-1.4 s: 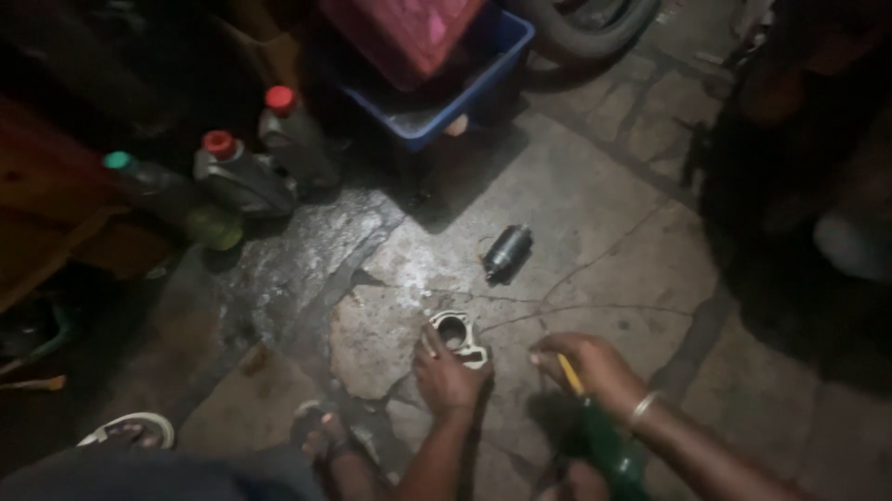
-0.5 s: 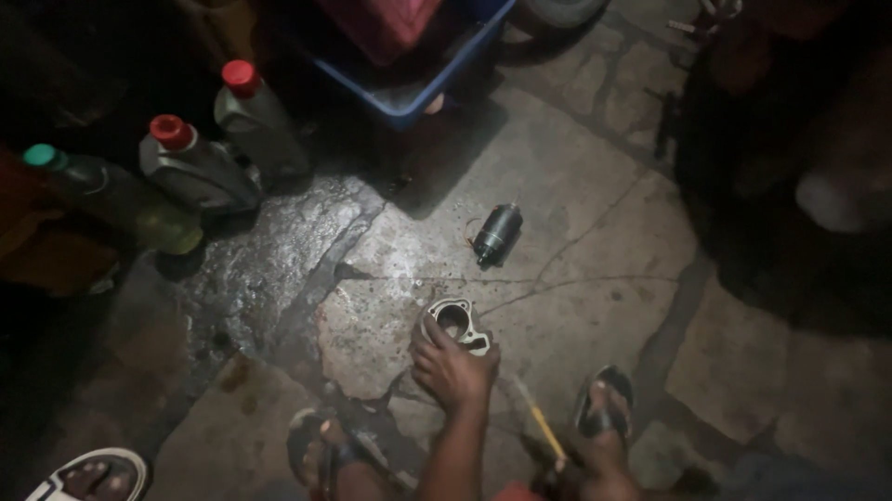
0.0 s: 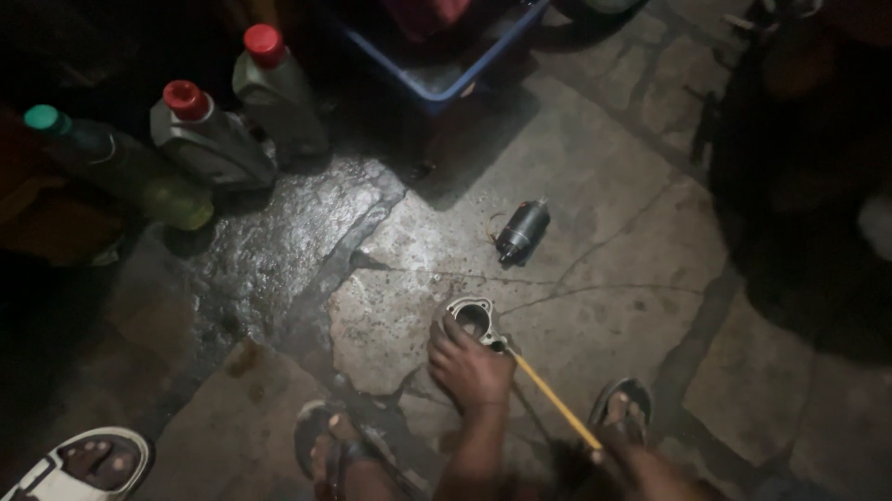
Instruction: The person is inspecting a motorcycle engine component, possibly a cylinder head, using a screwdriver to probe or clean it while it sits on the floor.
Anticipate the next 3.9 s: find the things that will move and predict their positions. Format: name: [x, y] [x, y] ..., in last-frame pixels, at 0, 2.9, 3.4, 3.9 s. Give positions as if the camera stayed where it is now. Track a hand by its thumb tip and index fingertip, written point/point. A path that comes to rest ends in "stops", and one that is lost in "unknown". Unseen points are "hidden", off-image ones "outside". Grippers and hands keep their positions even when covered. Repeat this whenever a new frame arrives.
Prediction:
yellow screwdriver with green handle: [587, 437] [535, 412] [547, 404] [542, 405]
left hand: [502, 340]/[439, 315] [500, 345]/[453, 298] stops
right hand: [605, 466]/[585, 455] [594, 443]/[589, 425] [582, 420]/[566, 397] [601, 407]/[611, 407]

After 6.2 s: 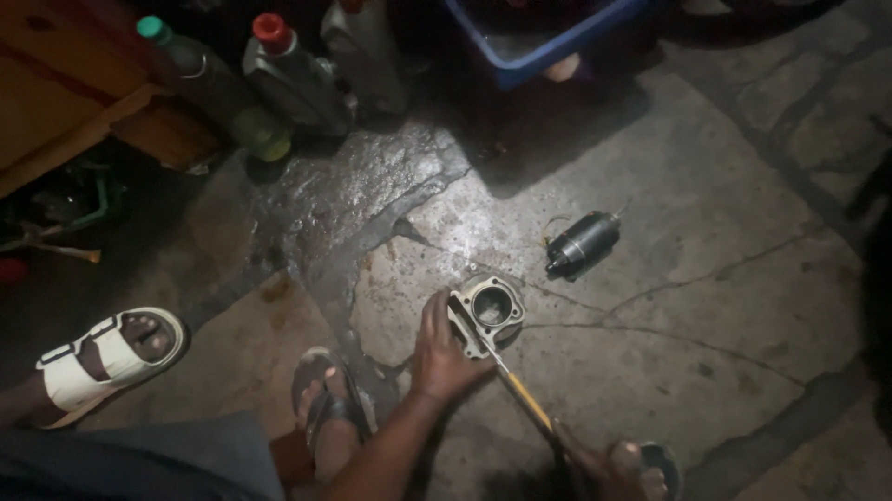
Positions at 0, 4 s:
metal engine cylinder block: [484, 315] [521, 336]
left hand: [495, 359]/[438, 286] [514, 390]/[479, 305]

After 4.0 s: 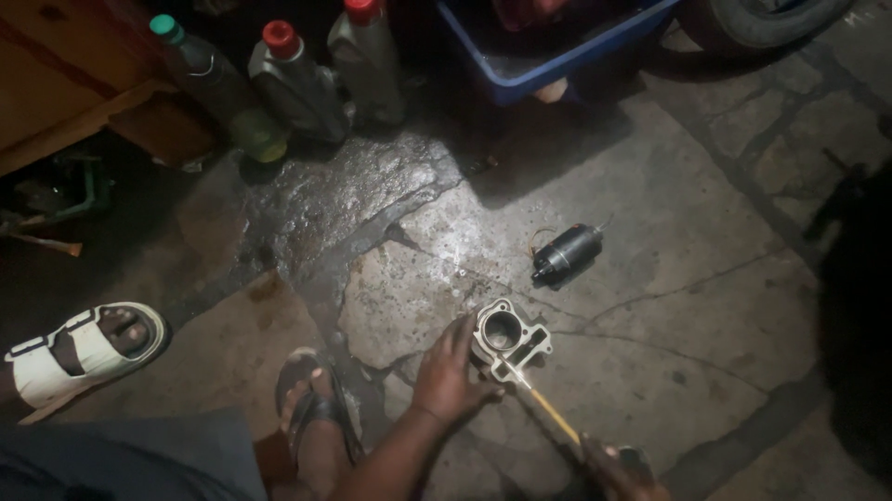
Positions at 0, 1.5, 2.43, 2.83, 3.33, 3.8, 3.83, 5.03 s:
yellow screwdriver with green handle: [574, 438] [583, 415] [578, 408] [563, 405] [556, 406] hidden hidden [712, 485]
left hand: [501, 394]/[470, 310] [503, 395]/[471, 312] [502, 396]/[472, 312] [500, 390]/[468, 313] [493, 387]/[465, 310] [467, 342]/[532, 356] [478, 343]/[533, 356] [519, 374]/[492, 314]
right hand: [609, 488]/[592, 470] [609, 463]/[594, 418] [631, 468]/[619, 441] [619, 469]/[578, 411] [607, 469]/[574, 407] unknown

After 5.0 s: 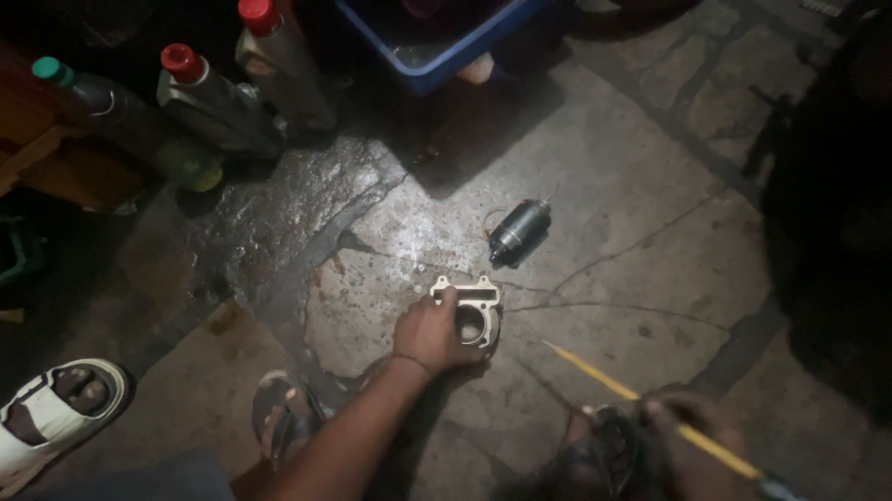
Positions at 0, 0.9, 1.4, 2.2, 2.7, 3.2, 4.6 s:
yellow screwdriver with green handle: [682, 430] [661, 434] [602, 450] [594, 447] [603, 447] [599, 446] [660, 417]
left hand: [483, 356]/[449, 302] [462, 356]/[467, 289] [474, 363]/[455, 287] [475, 360]/[453, 285] [475, 360]/[453, 283] [476, 360]/[454, 284] [477, 367]/[453, 286]
right hand: [663, 413]/[661, 412] [630, 425]/[619, 406] [552, 413]/[548, 397] [552, 418]/[541, 403] [557, 418]/[547, 405] [553, 421]/[544, 406] [603, 375]/[597, 366]

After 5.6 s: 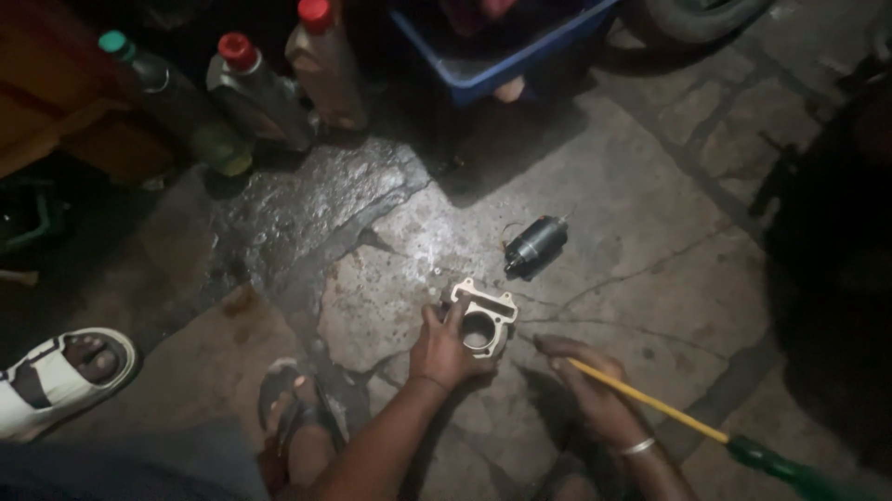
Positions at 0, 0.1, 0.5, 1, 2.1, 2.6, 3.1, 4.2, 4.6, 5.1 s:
yellow screwdriver with green handle: [676, 413] [649, 403] [616, 395] [599, 433] [586, 429] [598, 438] [593, 444] [614, 415] [632, 418] [630, 417]
right hand: [557, 364]/[545, 350] [539, 358]/[528, 345] [519, 349]/[508, 334] [516, 365]/[511, 349] [517, 364]/[510, 349] [516, 365]/[510, 352] [513, 379]/[506, 363] [535, 361]/[521, 355] stops

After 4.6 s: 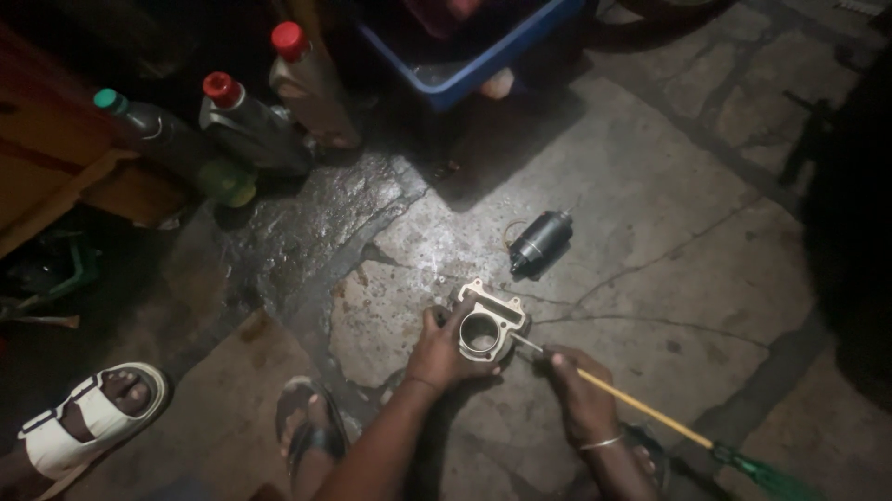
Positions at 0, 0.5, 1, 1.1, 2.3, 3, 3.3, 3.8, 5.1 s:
yellow screwdriver with green handle: [656, 415] [654, 415] [663, 407] [660, 409] [733, 442] [664, 418] [656, 443] [648, 410] [632, 411]
left hand: [496, 375]/[470, 291] [494, 375]/[473, 294] [496, 374]/[471, 293] [495, 373]/[471, 294] [492, 374]/[470, 292] [497, 379]/[457, 307] [501, 373]/[445, 304] [511, 356]/[450, 307] [514, 355]/[454, 302]
right hand: [557, 355]/[545, 349] [554, 357]/[541, 352] [560, 351]/[550, 344] [558, 351]/[550, 343] [654, 346]/[649, 324] [621, 406]/[614, 382] [607, 413]/[581, 377] [550, 378]/[537, 352] [539, 376]/[522, 345]

